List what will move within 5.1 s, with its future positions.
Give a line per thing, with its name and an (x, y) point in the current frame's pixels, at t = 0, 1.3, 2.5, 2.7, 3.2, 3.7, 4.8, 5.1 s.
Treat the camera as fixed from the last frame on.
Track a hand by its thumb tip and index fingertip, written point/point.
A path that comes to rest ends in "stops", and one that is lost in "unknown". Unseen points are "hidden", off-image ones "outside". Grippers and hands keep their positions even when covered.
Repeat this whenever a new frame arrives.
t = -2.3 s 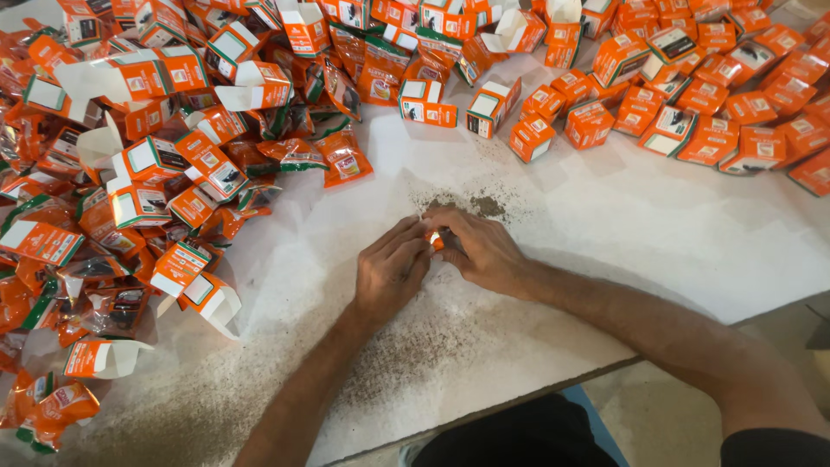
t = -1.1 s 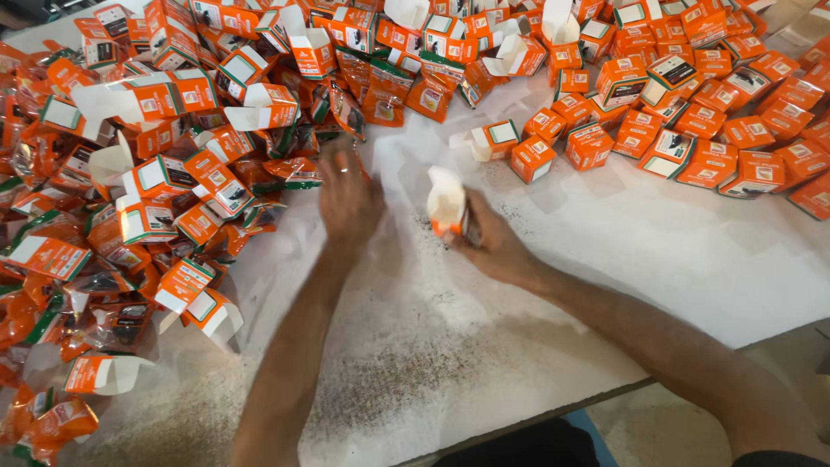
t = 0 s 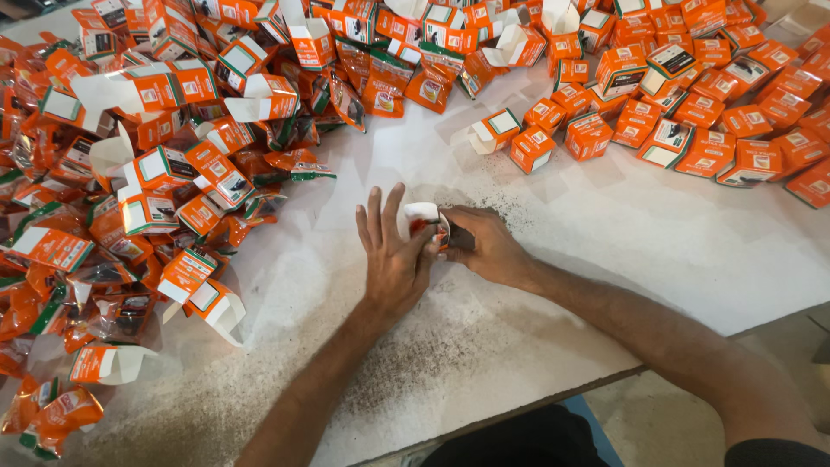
small orange carton: (424, 228) (435, 246) (530, 161) stops
small orange carton: (493, 131) (493, 131) (467, 170) (477, 190) (446, 235) (430, 247) stops
orange plastic pouch: (429, 87) (429, 87) (429, 87) (442, 77) (385, 188) (428, 251) hidden hidden
left hand: (431, 244)/(433, 229) (433, 259)/(432, 237) (416, 134)/(414, 112) (459, 92)/(445, 47) (389, 206)/(383, 183) (444, 269)/(434, 242) (420, 243)/(418, 227) (429, 269)/(427, 245)
right hand: (436, 261)/(428, 216) (441, 258)/(449, 221) (489, 195)/(481, 157) (476, 220)/(489, 173) (453, 264)/(453, 224) (441, 274)/(440, 240) (433, 276)/(434, 244) (434, 269)/(447, 229)

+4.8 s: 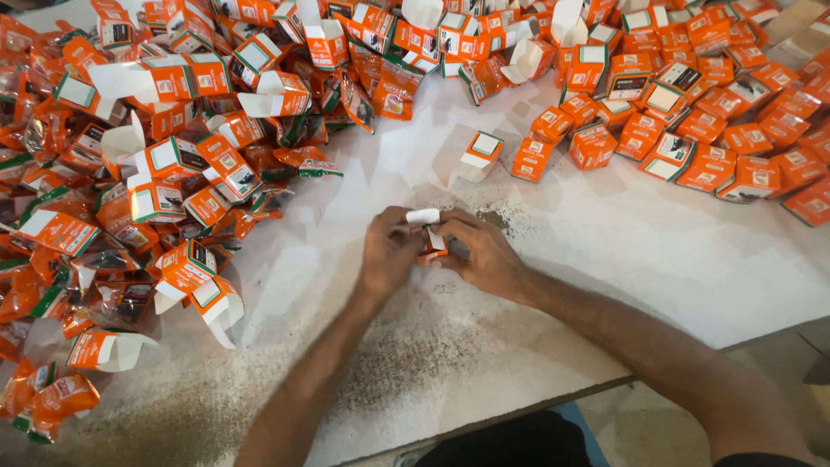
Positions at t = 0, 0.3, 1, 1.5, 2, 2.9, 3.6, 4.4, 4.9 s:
small orange carton: (429, 239) (434, 241) (525, 123) (597, 79) stops
small orange carton: (480, 153) (480, 153) (480, 153) (475, 187) (474, 200) (437, 222) (434, 227) (434, 231) (432, 234)
orange plastic pouch: (394, 93) (394, 93) (394, 93) (394, 93) (424, 116) (440, 229) (437, 236) (437, 233) hidden
left hand: (422, 234)/(420, 219) (430, 259)/(429, 236) (429, 253)/(423, 227) (464, 91)/(476, 73) (429, 156)/(431, 128) (437, 236)/(434, 219) (441, 225)/(438, 219) (429, 222)/(417, 218) (426, 232)/(430, 225)
right hand: (433, 267)/(436, 236) (435, 260)/(450, 221) (507, 163)/(502, 136) (475, 217)/(483, 168) (477, 231)/(479, 189) (442, 265)/(445, 229) (442, 266)/(440, 212) (444, 263)/(444, 216) (446, 260)/(441, 232)

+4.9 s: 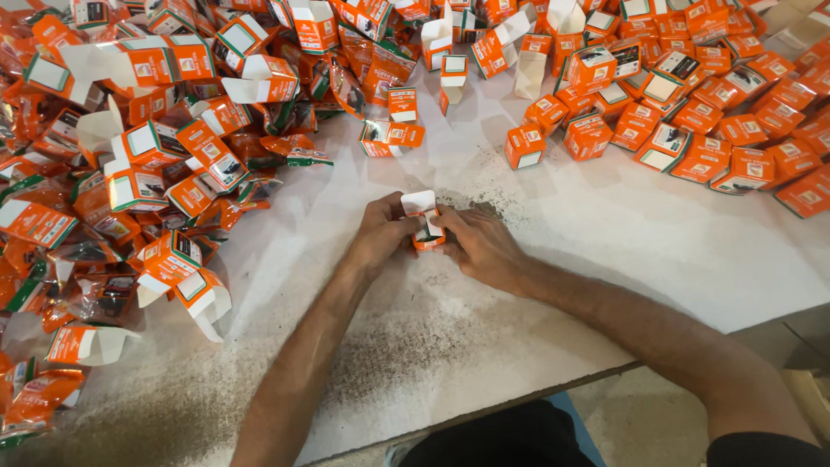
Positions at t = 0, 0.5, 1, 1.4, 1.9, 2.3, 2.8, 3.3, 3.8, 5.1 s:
small orange carton: (425, 223) (432, 224) (452, 186) (574, 85) stops
small orange carton: (392, 137) (392, 137) (392, 137) (444, 171) (441, 200) (440, 218) (436, 203) (436, 211) (433, 213) (444, 216)
orange plastic pouch: (296, 150) (296, 150) (296, 150) (296, 150) (310, 159) (406, 209) (433, 209) (442, 216) (437, 216) hidden
left hand: (419, 221)/(423, 214) (432, 234)/(426, 219) (414, 202)/(407, 176) (427, 160)/(431, 166) (344, 184)/(331, 174) (419, 226)/(393, 205) (441, 233)/(440, 212) (436, 219)/(433, 207) (425, 208)/(423, 208) (439, 227)/(438, 216)
right hand: (440, 250)/(435, 221) (439, 244)/(448, 212) (465, 207)/(456, 181) (447, 215)/(469, 148) (445, 231)/(452, 176) (444, 247)/(444, 211) (440, 247)/(437, 191) (439, 248)/(441, 195) (441, 240)/(452, 188) (444, 235)/(454, 198)

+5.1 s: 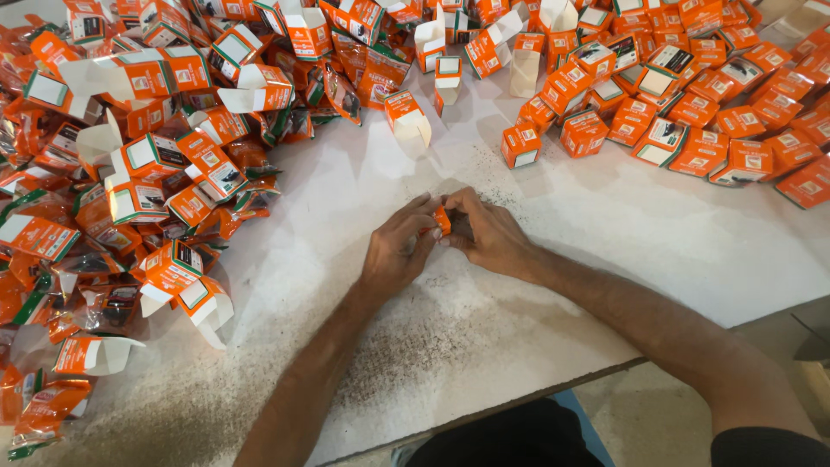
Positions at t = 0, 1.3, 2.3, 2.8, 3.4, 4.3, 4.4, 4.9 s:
small orange carton: (441, 221) (492, 100) (492, 100) (492, 100) (492, 100) (492, 100) (492, 100) hidden
small orange carton: (407, 121) (449, 183) (415, 225) (418, 222) (418, 225) (425, 228) (430, 228) (459, 145)
orange plastic pouch: (380, 77) (391, 72) (418, 231) (417, 223) hidden hidden hidden hidden
left hand: (437, 232)/(435, 221) (415, 95)/(399, 81) (422, 248)/(417, 215) (418, 219)/(415, 211) (407, 213)/(413, 217) (427, 239)/(424, 228) (427, 245)/(427, 234) (402, 245)/(395, 219)
right hand: (442, 239)/(451, 202) (453, 208)/(464, 167) (425, 254)/(424, 217) (426, 254)/(426, 205) (430, 251)/(418, 214) (431, 249)/(448, 216) (429, 249)/(447, 215) (453, 163)/(462, 118)

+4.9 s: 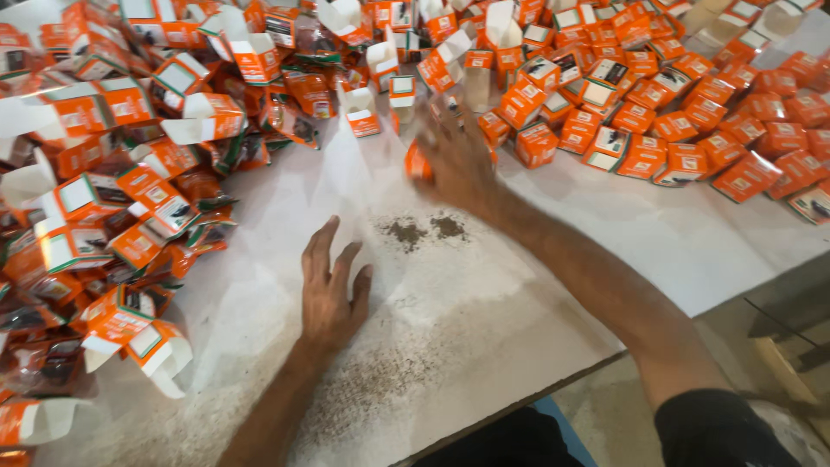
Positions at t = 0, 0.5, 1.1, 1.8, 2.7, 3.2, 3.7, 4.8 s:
small orange carton: (419, 161) (546, 101) hidden hidden hidden hidden hidden hidden
left hand: (368, 266)/(359, 241) (372, 278)/(363, 248) (391, 288)/(376, 251) (408, 289)/(379, 236) (399, 275)/(376, 230) (402, 244)/(398, 212) (311, 151)/(277, 111) (349, 238)/(334, 207)
right hand: (414, 180)/(419, 135) (536, 125)/(558, 73) (377, 38)/(382, 50) (318, 51)/(315, 73) unknown

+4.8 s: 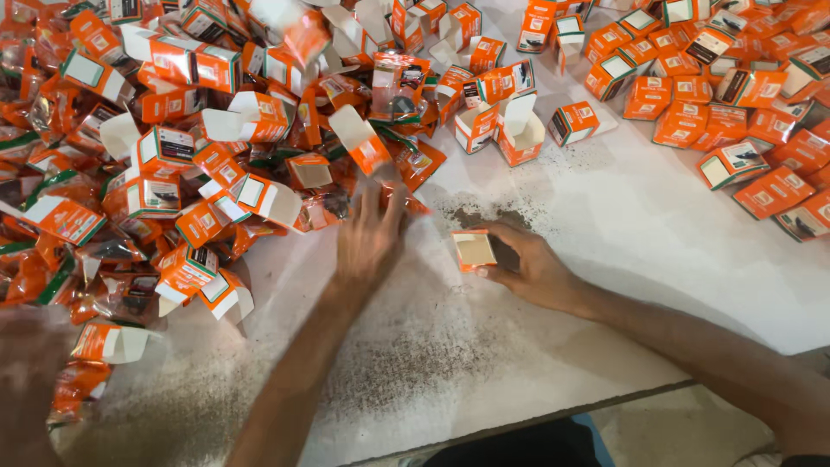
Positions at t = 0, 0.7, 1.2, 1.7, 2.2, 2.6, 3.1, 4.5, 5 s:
small orange carton: (473, 249) (461, 233) (459, 231) (459, 239) (456, 237) (463, 249) (470, 251) (608, 130) (608, 130)
small orange carton: (361, 141) (361, 141) (361, 141) (361, 141) (361, 141) (361, 141) (361, 141) (481, 226) (477, 232)
orange plastic pouch: (403, 198) (471, 251) (465, 248) (462, 247) (453, 242) hidden hidden hidden hidden
orange plastic pouch: (419, 163) (419, 163) (419, 163) (419, 163) (419, 163) (419, 163) (419, 163) (419, 163) (435, 202)
left hand: (407, 219)/(398, 186) (474, 253)/(463, 236) (455, 238)/(448, 225) (457, 239)/(451, 240) (465, 244)/(457, 238) (461, 245)/(462, 238) (467, 273)/(467, 248) (452, 221)/(441, 194) (431, 224)/(421, 192)
right hand: (477, 272)/(471, 231) (464, 280)/(465, 232) (462, 283)/(464, 229) (463, 277)/(470, 229) (474, 270)/(469, 233) (471, 277)/(473, 248) (475, 274)/(485, 228) (477, 260)/(489, 207) (476, 258)/(485, 213)

